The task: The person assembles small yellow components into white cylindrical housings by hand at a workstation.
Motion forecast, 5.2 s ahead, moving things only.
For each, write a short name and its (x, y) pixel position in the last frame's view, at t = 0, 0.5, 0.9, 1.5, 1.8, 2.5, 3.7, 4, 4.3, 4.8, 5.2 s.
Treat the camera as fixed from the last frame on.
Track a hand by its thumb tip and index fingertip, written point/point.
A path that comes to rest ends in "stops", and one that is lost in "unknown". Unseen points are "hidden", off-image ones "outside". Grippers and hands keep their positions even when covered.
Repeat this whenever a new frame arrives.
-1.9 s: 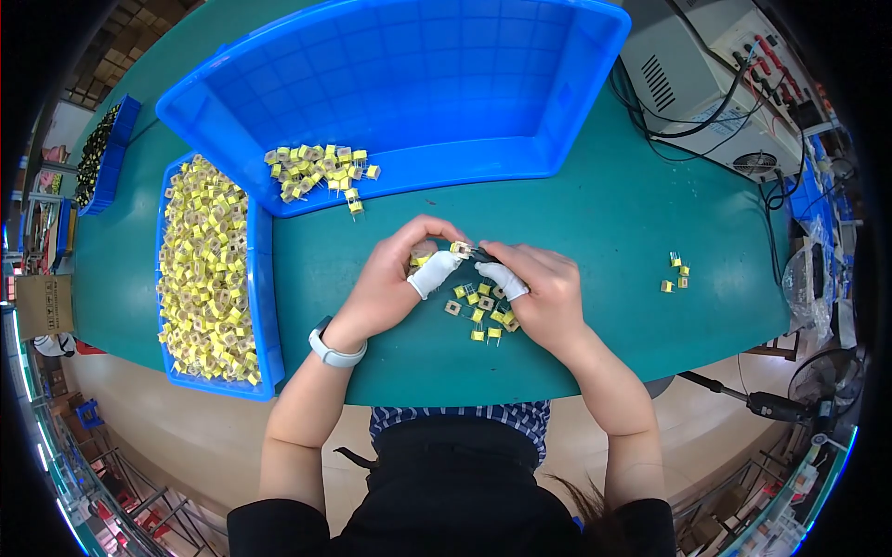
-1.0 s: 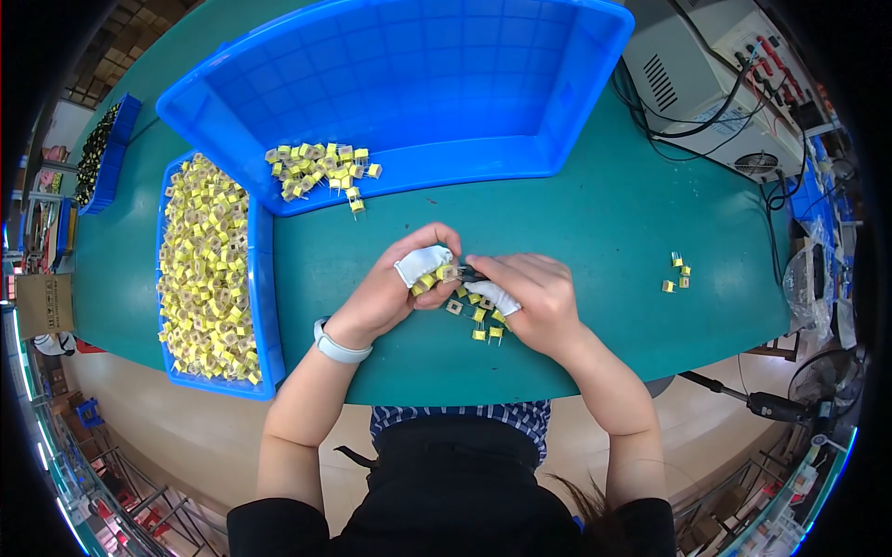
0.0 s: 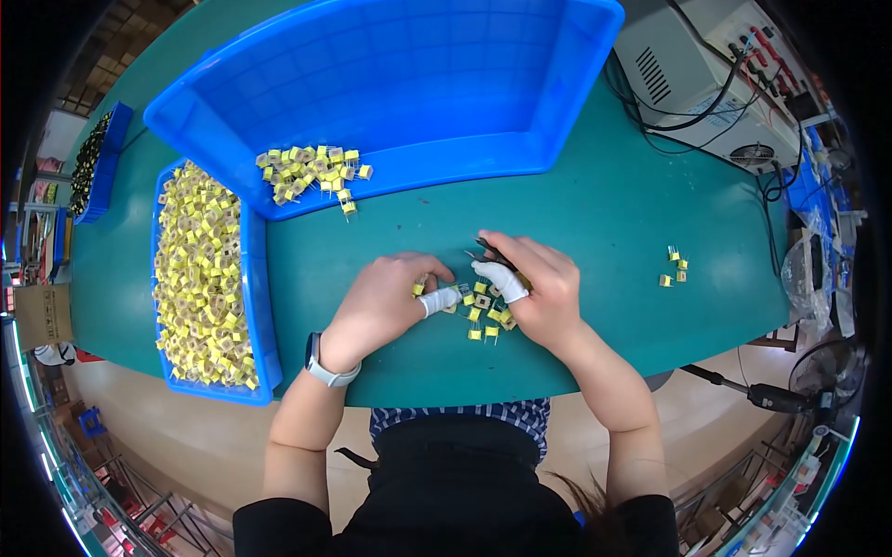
black tweezers: (495, 255) (494, 254) (487, 255) (478, 257) (473, 256) (471, 258) (479, 257) (477, 259) (490, 248) stops
handful of small yellow components: (421, 288) (425, 283) (422, 269) (398, 256) (401, 257) (406, 260) (416, 273) stops
left hand: (449, 297)/(444, 282) (454, 285)/(451, 274) (451, 268)/(448, 251) (428, 245)/(439, 232) (435, 249)/(443, 236) (440, 252)/(453, 245) (445, 268)/(439, 261) (448, 272)/(442, 262) (428, 275)/(416, 261) (447, 298)/(446, 273) (456, 325)/(440, 295)
right hand: (483, 266)/(483, 234) (484, 266)/(483, 233) (481, 269)/(479, 237) (478, 272)/(476, 240) (478, 272)/(475, 244) (481, 274)/(476, 247) (476, 278)/(474, 251) (478, 275)/(475, 251) (484, 266)/(483, 237) stops

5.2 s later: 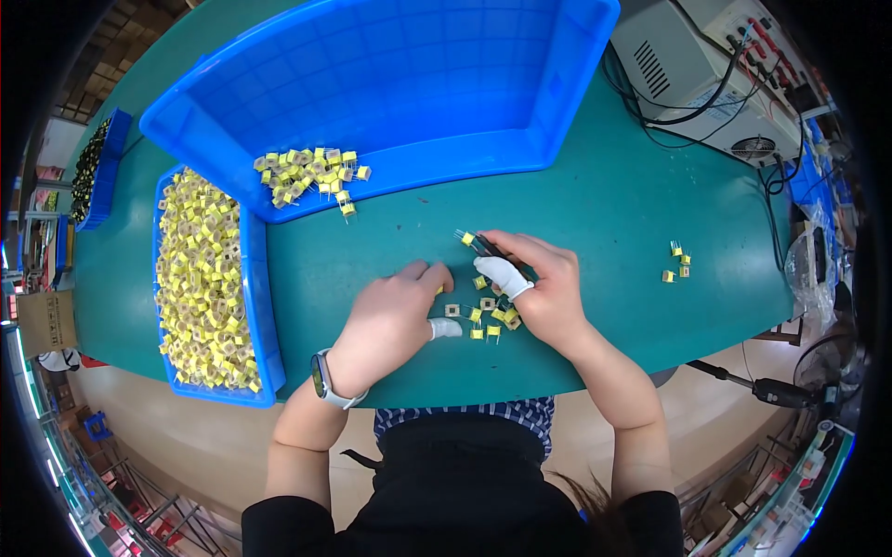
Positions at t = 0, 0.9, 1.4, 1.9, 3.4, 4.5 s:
black tweezers: (489, 248) (480, 263) (477, 265) (479, 264) (494, 259) (478, 262)
small yellow pinned component: (452, 311) (447, 260) (448, 260) (445, 257) (459, 263) (439, 258)
left hand: (459, 325)/(442, 295) (451, 274)/(444, 253) (451, 273)/(442, 254) (447, 270)/(439, 253) (458, 277)/(454, 260) (419, 249)/(442, 252)
right hand: (482, 267)/(482, 236) (477, 280)/(473, 248) (476, 281)/(472, 251) (478, 279)/(474, 250) (479, 278)/(477, 242) (481, 278)/(479, 250)

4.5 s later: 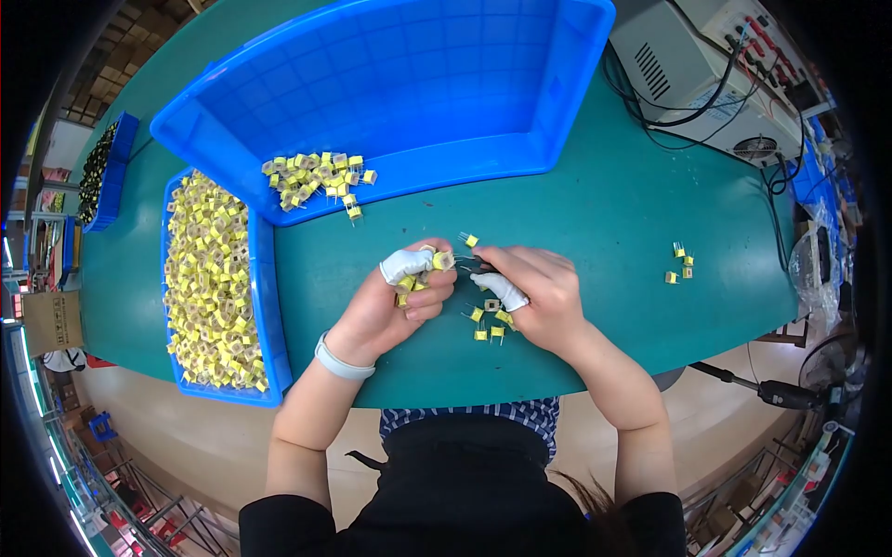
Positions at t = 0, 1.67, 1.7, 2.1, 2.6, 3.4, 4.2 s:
black tweezers: (481, 265) (519, 249) (521, 248) (512, 249) (512, 247) (528, 228) (526, 215)
handful of small yellow components: (411, 283) (357, 300) (337, 306) (230, 357) hidden hidden hidden
small yellow pinned component: (442, 260) (380, 301) (363, 303) hidden hidden hidden hidden
left hand: (423, 252)/(446, 255) (367, 302)/(376, 291) (350, 309)/(353, 293) (240, 349)/(224, 335) (242, 364)/(228, 357) (267, 340)/(252, 322) (474, 256)/(479, 229)
right hand: (484, 281)/(482, 252) (502, 261)/(504, 235) (504, 261)/(507, 234) (501, 260)/(502, 233) (501, 257)/(501, 228) (511, 241)/(517, 208) (516, 230)/(524, 197)

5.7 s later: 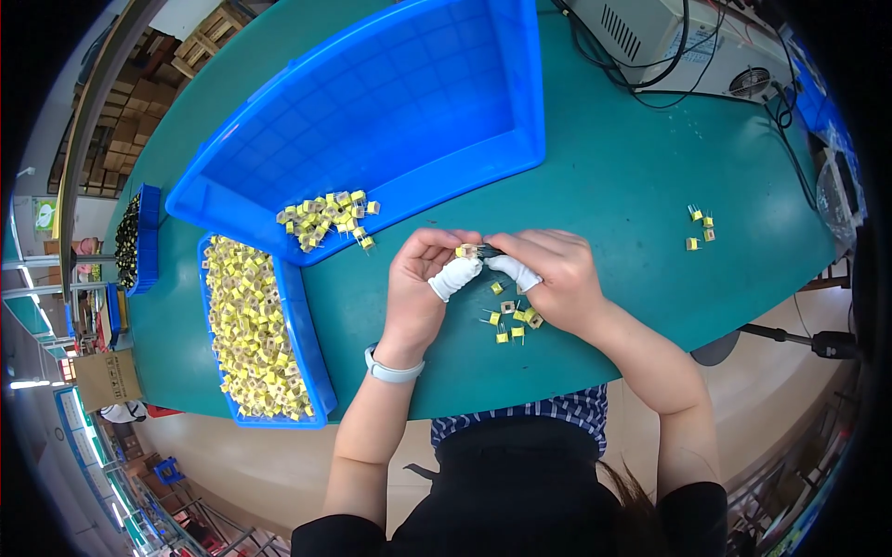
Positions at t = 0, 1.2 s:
left hand: (471, 268)/(452, 242) (425, 231)/(456, 243)

